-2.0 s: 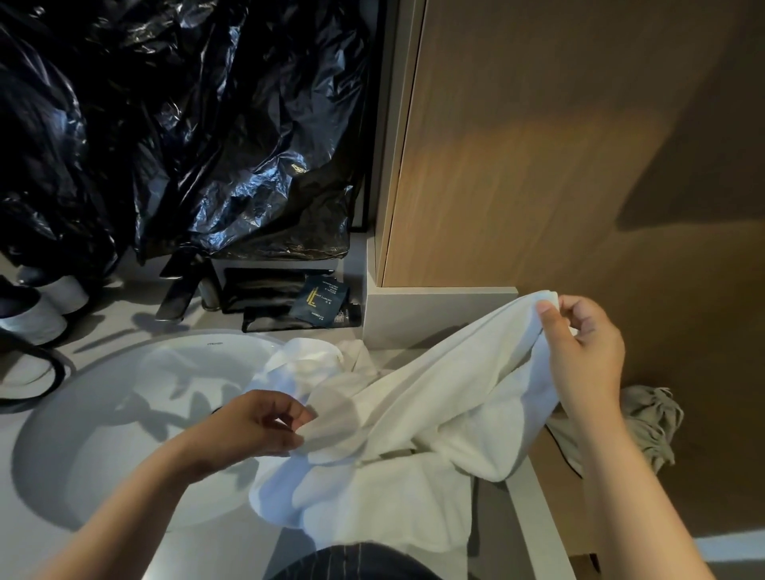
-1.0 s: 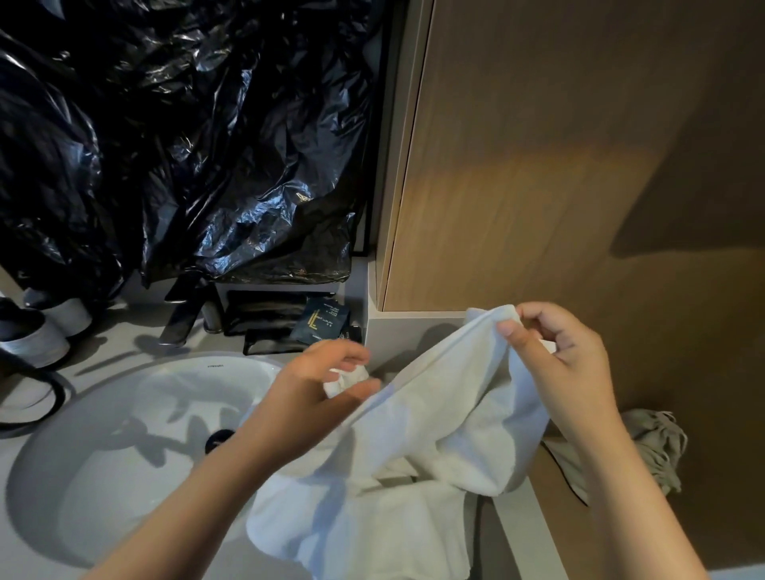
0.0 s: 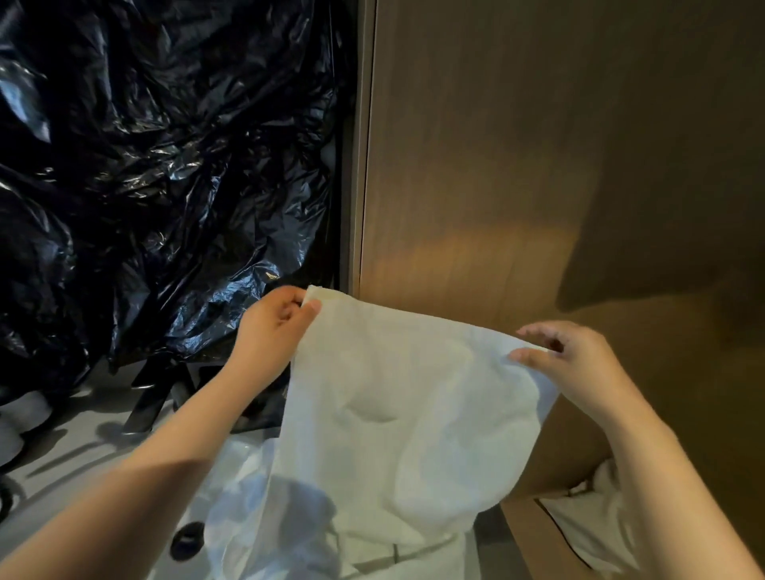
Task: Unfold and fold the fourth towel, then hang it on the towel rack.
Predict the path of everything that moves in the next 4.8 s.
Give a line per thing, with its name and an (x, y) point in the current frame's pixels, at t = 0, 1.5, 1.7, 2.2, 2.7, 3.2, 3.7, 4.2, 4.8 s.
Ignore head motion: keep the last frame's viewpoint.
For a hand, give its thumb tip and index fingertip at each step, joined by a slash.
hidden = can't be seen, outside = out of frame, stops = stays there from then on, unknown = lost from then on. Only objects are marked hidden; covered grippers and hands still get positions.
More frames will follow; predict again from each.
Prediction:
white hand towel: (400, 431) (388, 375) (387, 380) (370, 372) (369, 409) (312, 417) (345, 433) (407, 384) (419, 372)
left hand: (316, 298)/(318, 307) (255, 236)/(269, 261) (260, 233)/(272, 260) (288, 218)/(294, 235) (358, 263)/(358, 267) (338, 298)/(339, 303) (348, 337)/(350, 332) (318, 381)/(308, 379) (315, 264)/(302, 310)
right hand: (507, 351)/(512, 335) (554, 285)/(553, 293) (554, 285)/(549, 291) (523, 322)/(521, 317) (434, 349)/(430, 321) (353, 351)/(342, 342) (388, 319)/(374, 321) (502, 241)/(489, 244) (585, 219)/(575, 223)

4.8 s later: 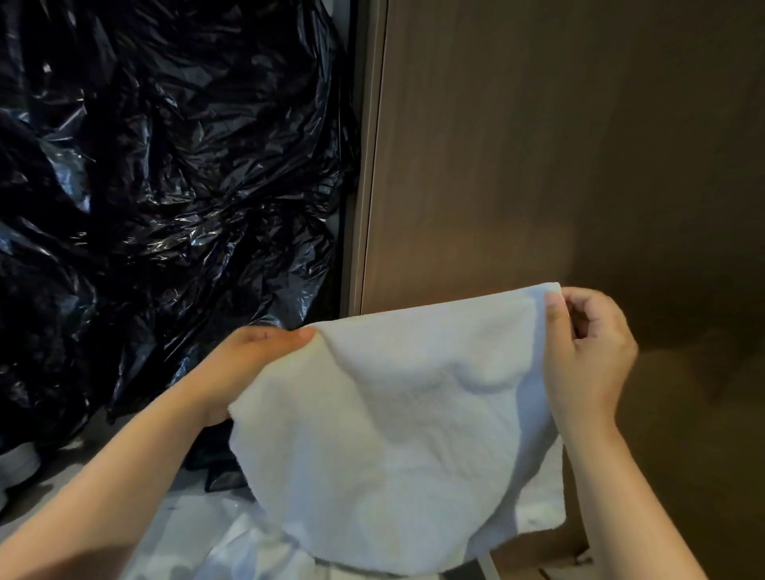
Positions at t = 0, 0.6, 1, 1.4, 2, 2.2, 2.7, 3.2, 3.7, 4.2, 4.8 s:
white hand towel: (412, 431) (426, 417) (408, 469) (410, 470) (402, 472) (388, 500) (385, 504) (379, 500) (373, 485) (366, 441) (406, 384)
left hand: (320, 328)/(305, 368) (350, 294)/(368, 303) (369, 341)/(368, 326) (342, 362)/(349, 354) (374, 341)/(382, 336) (386, 356)/(398, 349) (385, 370)/(404, 364) (377, 355)/(388, 351) (380, 354)/(395, 346) (339, 298)/(347, 283) (299, 263)/(306, 246)
right hand: (556, 291)/(548, 294) (594, 309)/(584, 313) (492, 354)/(493, 347) (513, 355)/(513, 348) (481, 358)/(484, 334) (424, 369)/(419, 346) (402, 391)/(416, 383) (400, 375)/(401, 372) (397, 358)/(403, 355) (419, 378)/(416, 375) (448, 286)/(451, 279)

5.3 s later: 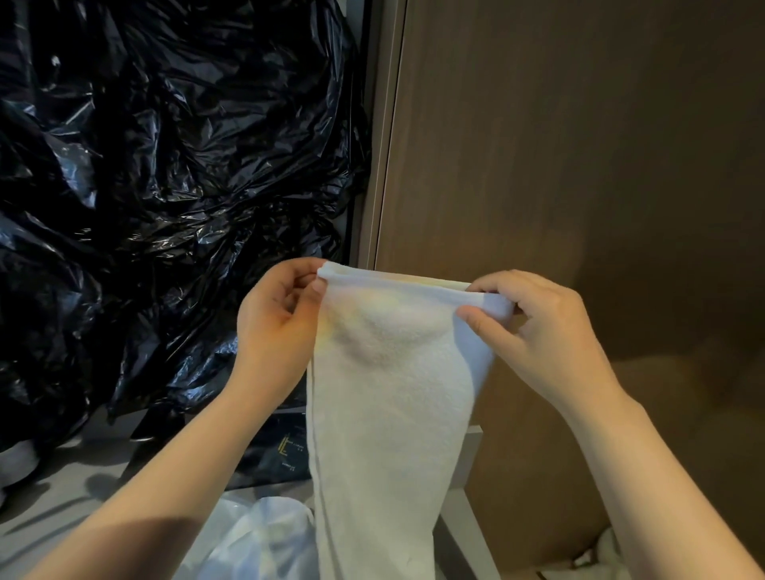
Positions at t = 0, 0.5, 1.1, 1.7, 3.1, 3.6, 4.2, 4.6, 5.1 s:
white hand towel: (388, 413) (401, 405) (463, 429) (462, 425) (387, 567) (375, 563) (375, 563) (365, 567) (371, 560)
left hand: (317, 279)/(330, 263) (373, 265)/(382, 249) (429, 391)/(417, 381) (394, 441)/(393, 433) (305, 506)/(299, 493) outside outside outside outside
right hand: (460, 309)/(462, 297) (474, 302)/(485, 294) (446, 293)/(455, 315) (521, 275)/(520, 295) (455, 501)/(456, 487) (372, 553)/(365, 545) (378, 574)/(370, 565) (381, 579)/(372, 569) outside/(323, 568)

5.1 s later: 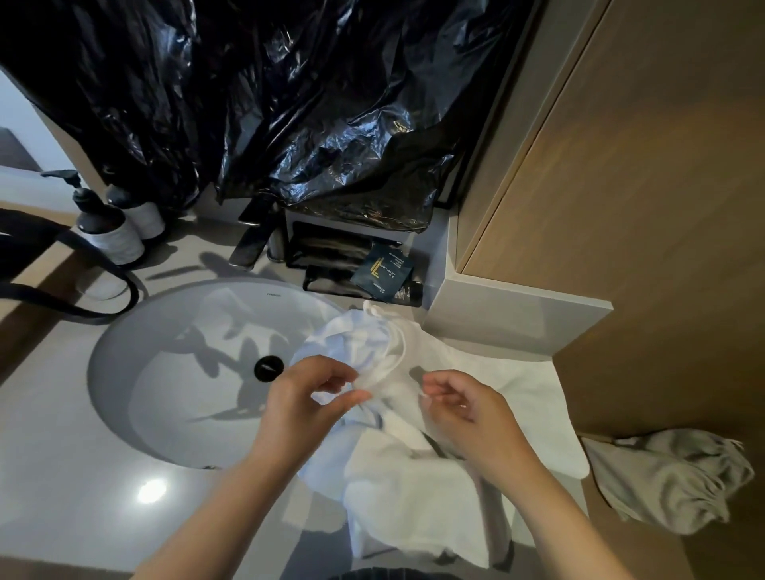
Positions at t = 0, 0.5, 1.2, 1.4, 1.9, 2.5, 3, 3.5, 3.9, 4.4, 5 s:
white hand towel: (460, 389) (456, 410) (453, 406) (450, 404) (442, 404) (446, 408) (428, 402) (422, 402) (415, 396) (425, 386) (424, 391)
left hand: (366, 396)/(354, 381) (375, 395)/(370, 379) (396, 360)/(402, 360) (376, 349)/(378, 361) (379, 397)/(364, 357) (376, 366)/(380, 368) (339, 394)/(352, 366) (322, 347)/(329, 368) (344, 341)/(351, 351) (381, 283)/(375, 295) (386, 286)/(391, 293)
right hand: (422, 398)/(419, 383) (408, 387)/(400, 359) (452, 378)/(449, 376) (441, 374)/(447, 378) (413, 352)/(419, 353) (417, 370)/(406, 357) (388, 328)/(378, 325) (399, 320)/(394, 323) (390, 310)/(399, 328) (410, 293)/(412, 307) (404, 287)/(422, 308)

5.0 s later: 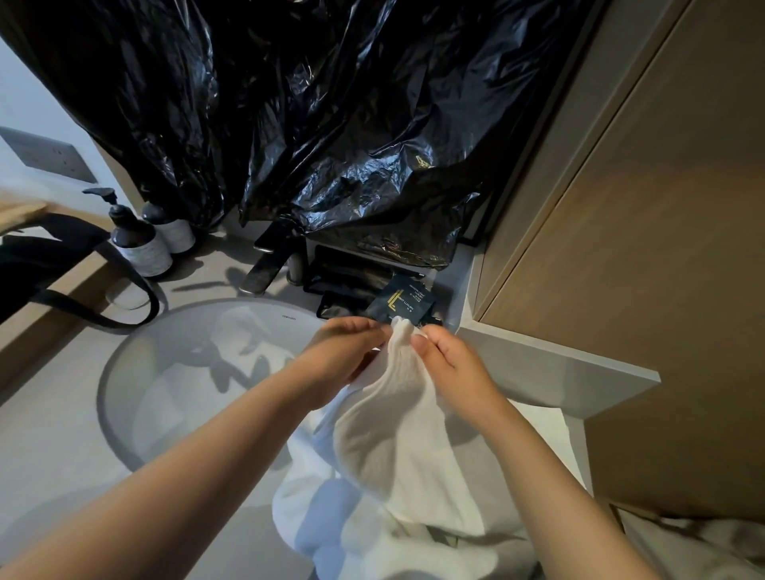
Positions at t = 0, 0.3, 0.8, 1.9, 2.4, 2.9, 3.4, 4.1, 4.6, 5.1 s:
white hand towel: (424, 448) (426, 447) (437, 451) (514, 347) (541, 261) (557, 277) (660, 305) hidden hidden hidden
left hand: (390, 331)/(397, 338) (400, 347)/(403, 338) (403, 351)/(408, 340) (439, 222)/(381, 246) outside outside outside unknown
right hand: (411, 334)/(428, 360) (416, 332)/(411, 326) (432, 333)/(434, 345) (652, 173)/(637, 139) outside outside unknown

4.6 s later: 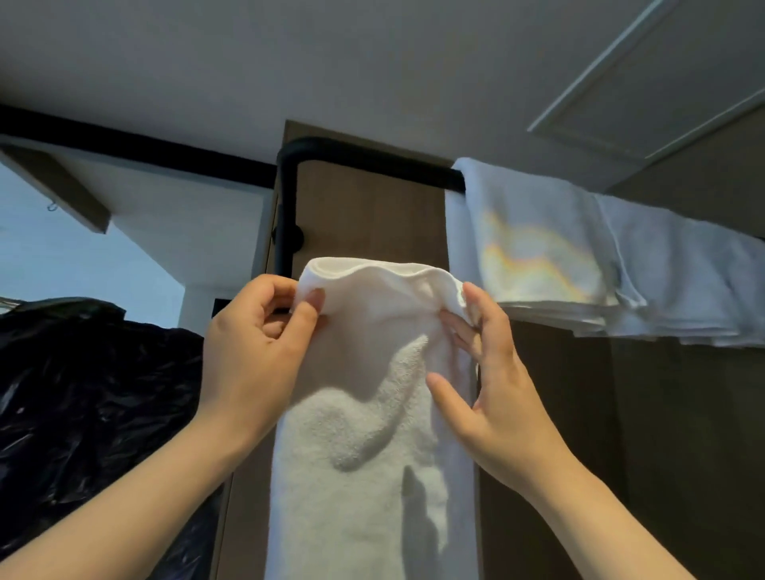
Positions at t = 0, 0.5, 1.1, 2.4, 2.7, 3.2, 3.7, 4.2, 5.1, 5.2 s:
white hand towel: (377, 431) (359, 318) (370, 295) (341, 288) (357, 276) (369, 270) (373, 276) (366, 270) (390, 248) (388, 249)
left hand: (316, 287)/(313, 297) (317, 142)/(312, 159) (358, 105)/(338, 85) (327, 165)/(309, 161) (345, 131)/(316, 119) (358, 138)/(332, 122) (340, 148)/(333, 131) (334, 143)/(327, 124) (344, 136)/(328, 115) (343, 137)/(323, 118)
right hand: (423, 378)/(458, 286) (394, 238)/(436, 144) (397, 163)/(419, 102) (388, 151)/(383, 141) (389, 131)/(393, 154) (450, 177)/(455, 172) (444, 195)/(447, 208) (442, 187)/(450, 205) (446, 129)/(448, 141) (439, 123)/(448, 134)

